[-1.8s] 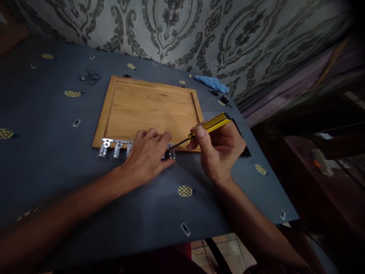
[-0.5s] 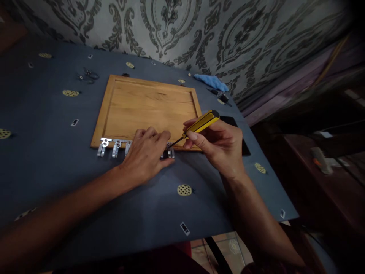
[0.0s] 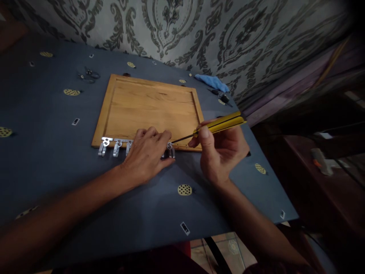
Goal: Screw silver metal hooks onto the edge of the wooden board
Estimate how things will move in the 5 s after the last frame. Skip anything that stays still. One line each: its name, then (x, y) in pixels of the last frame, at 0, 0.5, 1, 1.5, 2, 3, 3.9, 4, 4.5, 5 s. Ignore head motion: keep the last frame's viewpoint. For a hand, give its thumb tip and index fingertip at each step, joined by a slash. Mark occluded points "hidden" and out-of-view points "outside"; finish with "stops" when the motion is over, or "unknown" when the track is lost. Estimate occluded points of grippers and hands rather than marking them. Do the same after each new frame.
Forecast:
yellow and black screwdriver: (206, 129) (197, 130) (195, 127) (197, 130) (208, 130) (195, 131) (203, 129) (201, 129) (197, 132) (194, 132)
right hand: (198, 128)/(198, 128) (188, 129)/(194, 130) (185, 130)/(184, 123) (187, 131)/(186, 128) (196, 130)/(198, 133) (180, 136)/(183, 132) (187, 129)/(191, 130) (185, 129)/(189, 130) (179, 135)/(184, 131) (182, 136)/(183, 133)

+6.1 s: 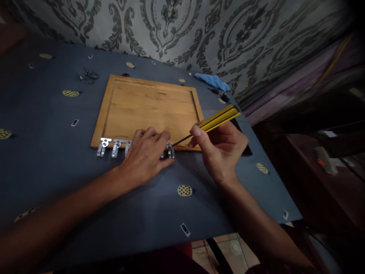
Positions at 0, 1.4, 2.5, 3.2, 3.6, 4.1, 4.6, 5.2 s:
yellow and black screwdriver: (204, 128) (194, 132) (192, 136) (199, 131) (195, 132) (211, 132) (199, 134) (201, 131)
right hand: (188, 128)/(193, 131) (180, 138)/(181, 133) (179, 142)/(180, 141) (185, 132)/(187, 126) (180, 136)/(184, 132) (190, 133)/(196, 133) (183, 134)/(190, 134) (187, 130)/(191, 130)

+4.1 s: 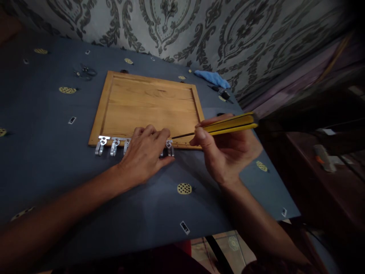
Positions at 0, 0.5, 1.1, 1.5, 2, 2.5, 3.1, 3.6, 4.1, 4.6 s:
yellow and black screwdriver: (211, 129) (199, 132) (201, 129) (198, 126) (197, 128) (197, 126) (199, 126) (203, 125) (202, 125) (207, 124)
left hand: (171, 156)/(168, 140) (171, 156)/(168, 141) (171, 156)/(168, 140) (170, 156)/(167, 140) (170, 156)/(168, 140) (169, 156)/(168, 136) (163, 156)/(163, 137) (164, 157)/(164, 140) (170, 160)/(169, 140) (171, 156)/(171, 138)
right hand: (190, 130)/(196, 130) (183, 131)/(189, 132) (187, 127)/(191, 127) (184, 127)/(189, 128) (186, 126)/(188, 129) (187, 125)/(188, 128) (188, 125)/(189, 128) (191, 124)/(192, 125) (190, 123)/(190, 123) (193, 124)/(195, 122)

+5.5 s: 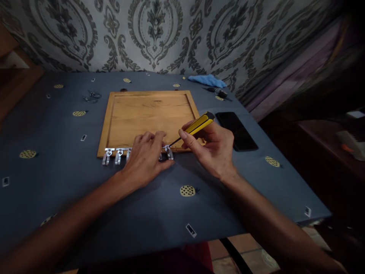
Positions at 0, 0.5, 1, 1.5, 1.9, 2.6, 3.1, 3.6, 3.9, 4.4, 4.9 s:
yellow and black screwdriver: (190, 131) (188, 131) (185, 133) (182, 130) (182, 129) (189, 128) (187, 130) (184, 129) (185, 129) (193, 124) (184, 125)
left hand: (170, 160)/(168, 141) (170, 160)/(167, 142) (170, 160)/(167, 143) (170, 160)/(166, 144) (170, 159)/(167, 142) (170, 161)/(166, 143) (170, 160)/(166, 144) (170, 161)/(166, 144) (170, 161)/(166, 144) (170, 160)/(167, 145) (167, 161)/(163, 148)
right hand: (176, 133)/(183, 134) (173, 134)/(180, 134) (168, 136)/(179, 135) (170, 134)/(172, 131) (165, 132)/(179, 136) (174, 128)/(184, 132) (172, 130)/(182, 135) (168, 132)/(178, 136) (170, 129)/(179, 132) (181, 121)/(186, 123) (183, 119)/(177, 125)

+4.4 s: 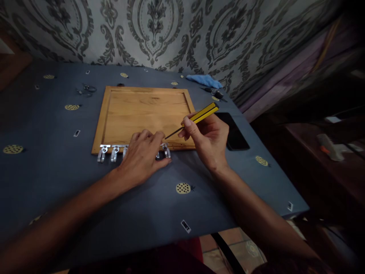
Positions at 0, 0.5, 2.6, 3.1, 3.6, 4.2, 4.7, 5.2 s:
yellow and black screwdriver: (192, 122) (182, 124) (158, 105) stops
silver metal hook: (83, 92) (83, 92) (70, 98) (65, 97) (73, 109) (120, 157) (139, 156) (188, 149)
left hand: (167, 158)/(164, 142) (164, 159)/(161, 145) (74, 103)/(74, 99) (68, 103)/(74, 108) (79, 115)/(85, 120) (121, 153)/(127, 157) (124, 152)/(131, 145) (145, 154)/(152, 147)
right hand: (181, 119)/(185, 121) (182, 116)/(175, 123) unknown

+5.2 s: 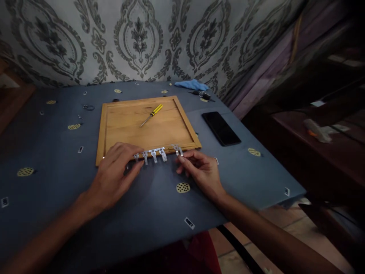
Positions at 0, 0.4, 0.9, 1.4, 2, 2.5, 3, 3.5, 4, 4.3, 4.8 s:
left hand: (142, 160)/(147, 154) (158, 156)/(162, 148) (159, 160)/(163, 150) (159, 162)/(163, 149) (169, 160)/(172, 143) (168, 158)/(170, 143) (170, 159)/(170, 144) (172, 159)/(173, 144) stops
right hand: (176, 157)/(178, 160) (170, 159)/(173, 160) (171, 159)/(173, 161) (172, 159)/(171, 161) (172, 159)/(172, 162) (173, 158)/(172, 163) (181, 157)/(171, 150) (181, 159)/(170, 153) stops

